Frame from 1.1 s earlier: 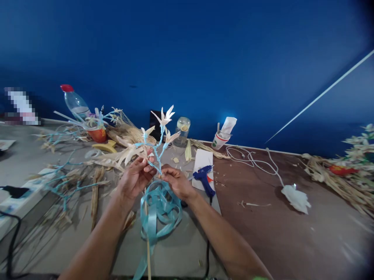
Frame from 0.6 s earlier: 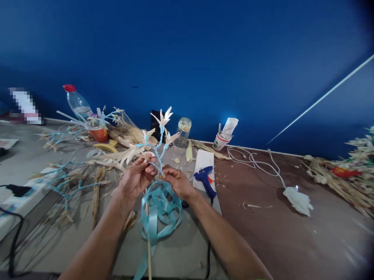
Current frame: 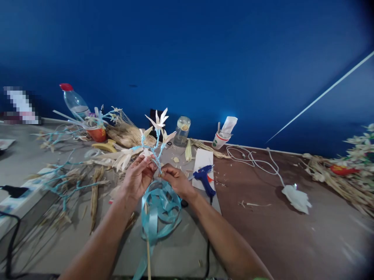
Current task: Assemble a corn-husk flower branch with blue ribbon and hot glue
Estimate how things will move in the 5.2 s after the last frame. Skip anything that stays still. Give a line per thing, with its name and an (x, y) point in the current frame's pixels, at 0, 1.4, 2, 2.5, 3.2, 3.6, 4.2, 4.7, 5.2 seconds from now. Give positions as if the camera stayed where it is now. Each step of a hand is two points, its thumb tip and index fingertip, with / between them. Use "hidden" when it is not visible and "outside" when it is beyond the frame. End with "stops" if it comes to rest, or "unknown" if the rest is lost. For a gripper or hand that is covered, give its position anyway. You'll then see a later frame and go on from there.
corn-husk flower branch with blue-wrapped stems: (152, 149) (149, 150) (145, 153) (144, 160) (139, 160) (137, 159) (140, 152) (143, 150) (143, 150)
left hand: (150, 159)/(148, 158) (155, 160)/(152, 157) (156, 163)/(152, 161) (162, 166)/(158, 162) (160, 165)/(158, 168) (163, 165)/(160, 163) (160, 168)/(161, 164) stops

